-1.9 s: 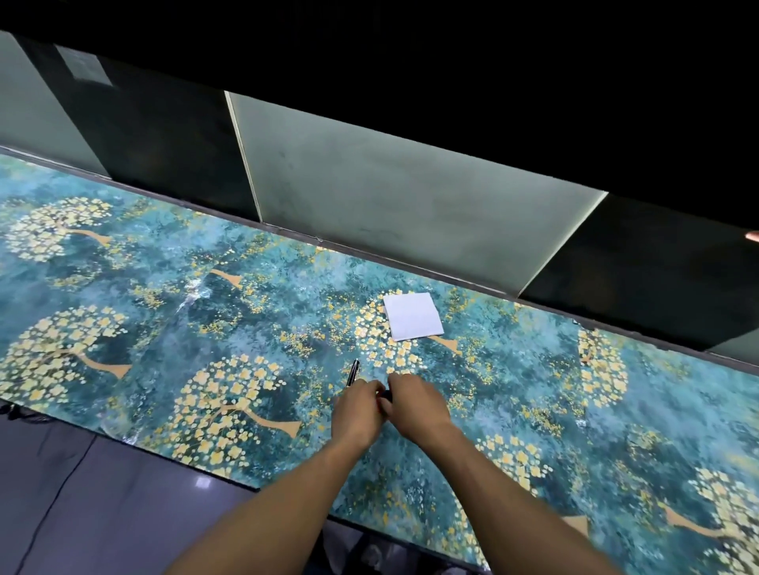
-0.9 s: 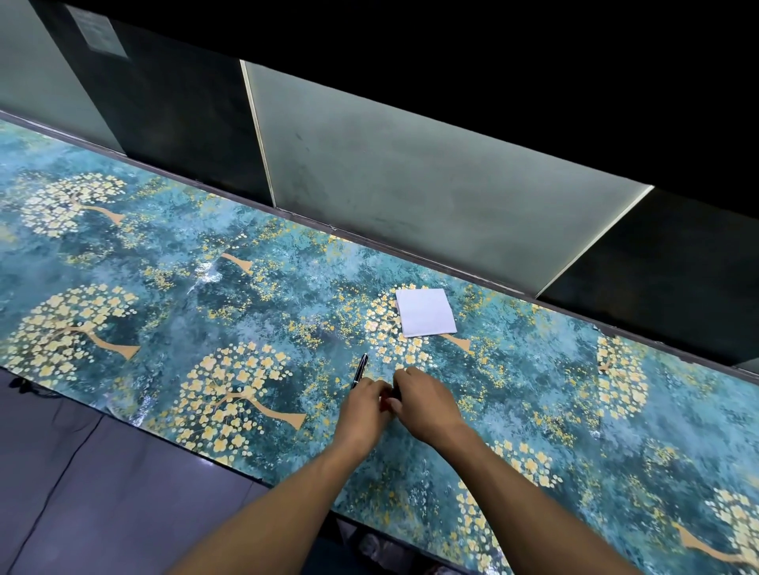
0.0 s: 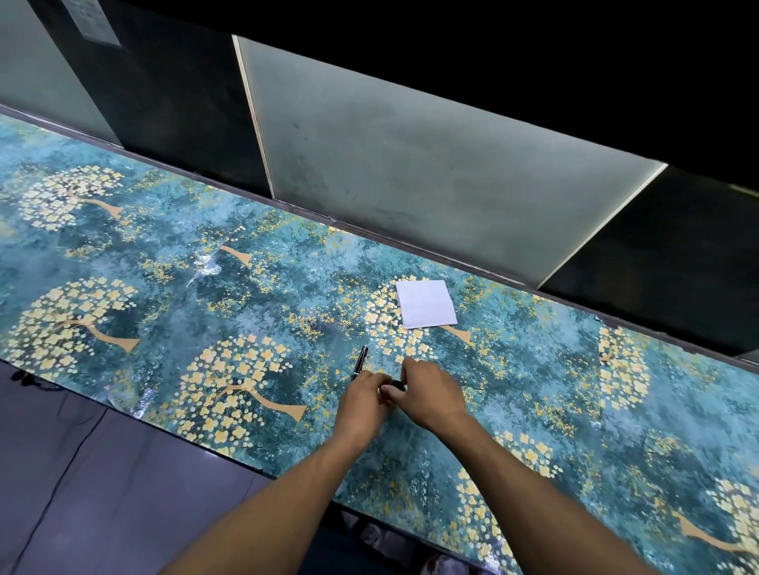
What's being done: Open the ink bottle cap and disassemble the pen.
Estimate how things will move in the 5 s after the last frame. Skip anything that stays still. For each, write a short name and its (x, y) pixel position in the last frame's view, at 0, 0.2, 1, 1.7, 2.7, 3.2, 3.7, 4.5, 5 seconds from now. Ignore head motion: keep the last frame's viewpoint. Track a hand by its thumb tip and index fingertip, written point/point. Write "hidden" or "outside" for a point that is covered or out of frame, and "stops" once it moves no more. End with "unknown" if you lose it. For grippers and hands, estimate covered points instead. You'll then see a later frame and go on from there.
black ink bottle cap: (397, 385) (396, 386) (395, 386) (421, 404) (422, 410) stops
black pen cap: (361, 359) (361, 359) (361, 359) (361, 359) (359, 356) (353, 341) (349, 356) (361, 353) (353, 358)
black pen barrel: hidden hidden hidden hidden (350, 379) (345, 369) (339, 391) (323, 405) (329, 393)
left hand: (390, 399)/(396, 382) (393, 398)/(392, 384) (386, 400)/(393, 386) (399, 397)/(388, 374) (349, 383)/(345, 385) (350, 374)/(342, 378) (348, 384)/(337, 392) (328, 393)/(323, 397) (330, 389)/(329, 392)
right hand: (388, 385)/(408, 378) (391, 393)/(394, 381) (384, 393)/(397, 378) (426, 407)/(424, 399) (386, 346)/(386, 330) (347, 332)/(362, 339) (347, 347)/(349, 344) (352, 352)/(362, 353) (347, 356)/(358, 355)

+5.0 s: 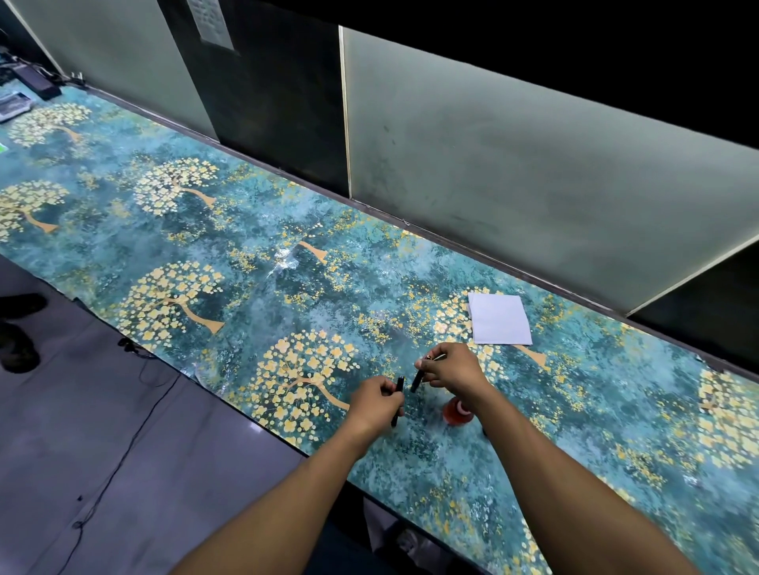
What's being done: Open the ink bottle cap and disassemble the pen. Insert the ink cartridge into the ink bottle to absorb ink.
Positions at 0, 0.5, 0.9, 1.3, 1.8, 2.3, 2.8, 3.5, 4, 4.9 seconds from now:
black pen barrel: (397, 401) (405, 388) (395, 397) (394, 393) (394, 384) (399, 386) (402, 388) (408, 374) (410, 388) (405, 407)
left hand: (398, 397)/(397, 400) (416, 394)/(412, 397) (411, 406)/(406, 409) (409, 401)/(404, 404) (406, 390)/(405, 397) (401, 391)/(410, 400) (413, 384)/(416, 401) (391, 372)/(401, 383) (394, 384)/(396, 386) (379, 371)/(371, 364)
right hand: (418, 365)/(428, 366) (418, 368)/(430, 370) (438, 357)/(448, 360) (431, 359)/(441, 356) (425, 366)/(431, 368) (394, 374)/(405, 379) (403, 368)/(410, 373) (409, 373)/(409, 372) (411, 376)/(417, 378) (405, 396)/(409, 392)

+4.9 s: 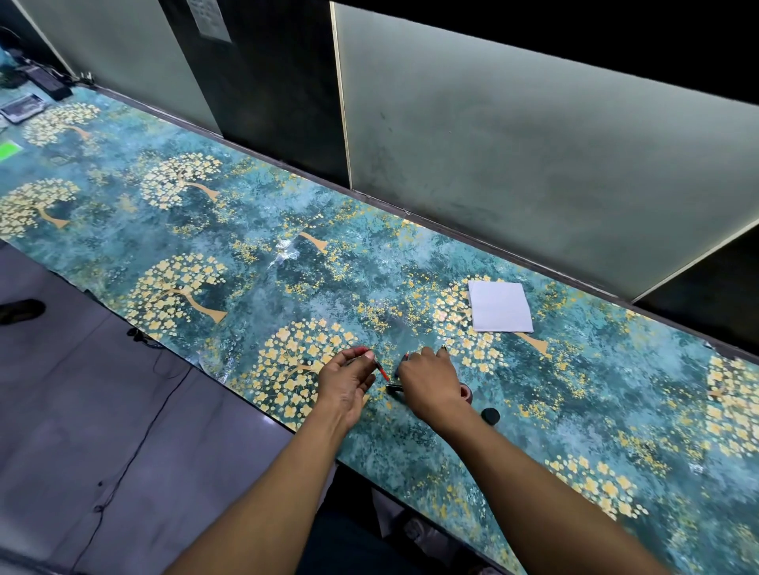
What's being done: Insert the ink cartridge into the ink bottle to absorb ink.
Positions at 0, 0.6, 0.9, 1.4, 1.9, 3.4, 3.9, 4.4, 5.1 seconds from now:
black pen barrel: (396, 390) (414, 398) stops
red and clear ink cartridge: (375, 364) (415, 359) (455, 377) (484, 403) (476, 399) (468, 396) stops
left hand: (375, 358)/(367, 351) (414, 353)/(409, 348) (454, 372)/(457, 374) (488, 400)/(489, 404) (480, 395)/(480, 403) (472, 395)/(475, 402) stops
right hand: (402, 382)/(406, 379) (424, 366)/(428, 372) (458, 380)/(463, 383) (492, 406)/(491, 405) (484, 398)/(485, 399) (477, 396)/(478, 396) stops

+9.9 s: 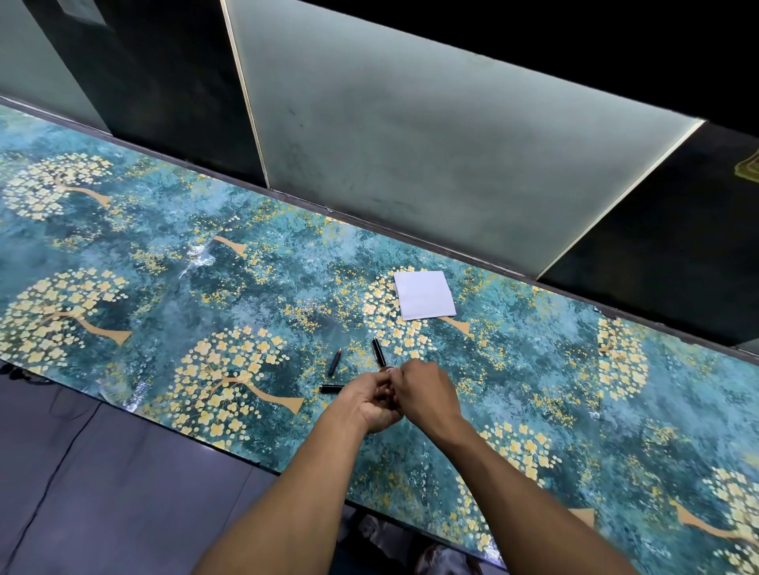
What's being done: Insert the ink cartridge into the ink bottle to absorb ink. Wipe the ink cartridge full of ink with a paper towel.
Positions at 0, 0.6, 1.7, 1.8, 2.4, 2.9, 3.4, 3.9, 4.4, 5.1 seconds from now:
red and clear ink cartridge: hidden hidden (398, 385) (402, 387) (401, 392) (392, 388) (391, 382) (386, 364) (387, 360) (384, 358)
left hand: (399, 375)/(391, 381) (398, 377)/(393, 381) (404, 381)/(402, 393) (408, 384)/(401, 395) (405, 396)/(394, 412) (395, 397)/(389, 407) (388, 391)/(385, 399) (385, 378)/(384, 387) (384, 373)/(384, 381) (382, 368)/(382, 375)
right hand: (397, 370)/(404, 390) (401, 382)/(395, 368) (406, 377)/(407, 412) (410, 380)/(413, 415) (404, 389)/(408, 401) (398, 388)/(398, 403) (415, 363)/(417, 381) (424, 316)/(422, 316) (424, 309)/(415, 307) (415, 301)/(412, 302)

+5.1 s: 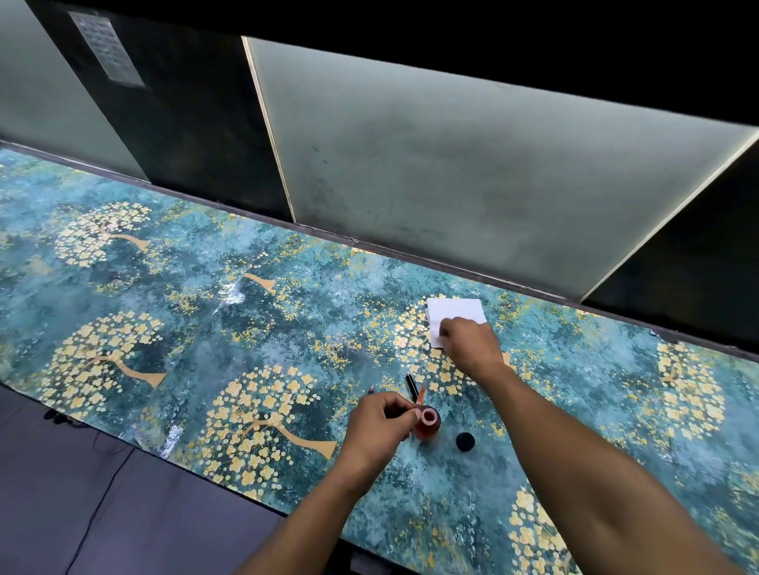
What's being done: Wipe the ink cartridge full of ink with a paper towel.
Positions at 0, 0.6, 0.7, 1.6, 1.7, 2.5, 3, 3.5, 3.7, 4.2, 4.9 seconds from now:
red and clear ink cartridge: (421, 400) (424, 388) (425, 387) hidden hidden hidden (458, 406) (459, 409) (459, 405) (459, 396) (418, 402)
white paper towel: (457, 320) (484, 324) (488, 323) (456, 403) (462, 409) (462, 414) (470, 397) (472, 393) (474, 394) (469, 391) (525, 399)
left hand: (419, 411)/(420, 419) (422, 400)/(424, 409) (423, 399)/(425, 408) (444, 416)/(449, 429) (447, 417)/(453, 431) (452, 427)/(450, 428) (455, 421)/(453, 427) (456, 420)/(453, 425) (459, 424)/(452, 424) (452, 409)/(458, 425) (413, 417)/(413, 426)
right hand: (449, 332)/(446, 334) (500, 302)/(491, 310) (502, 300)/(498, 304) (463, 384)/(446, 389) (456, 396)/(447, 395) (459, 396)/(459, 405) (467, 387)/(459, 382) (473, 380)/(476, 379) (471, 386)/(471, 386) (471, 382)/(465, 375) (514, 406)/(512, 394)

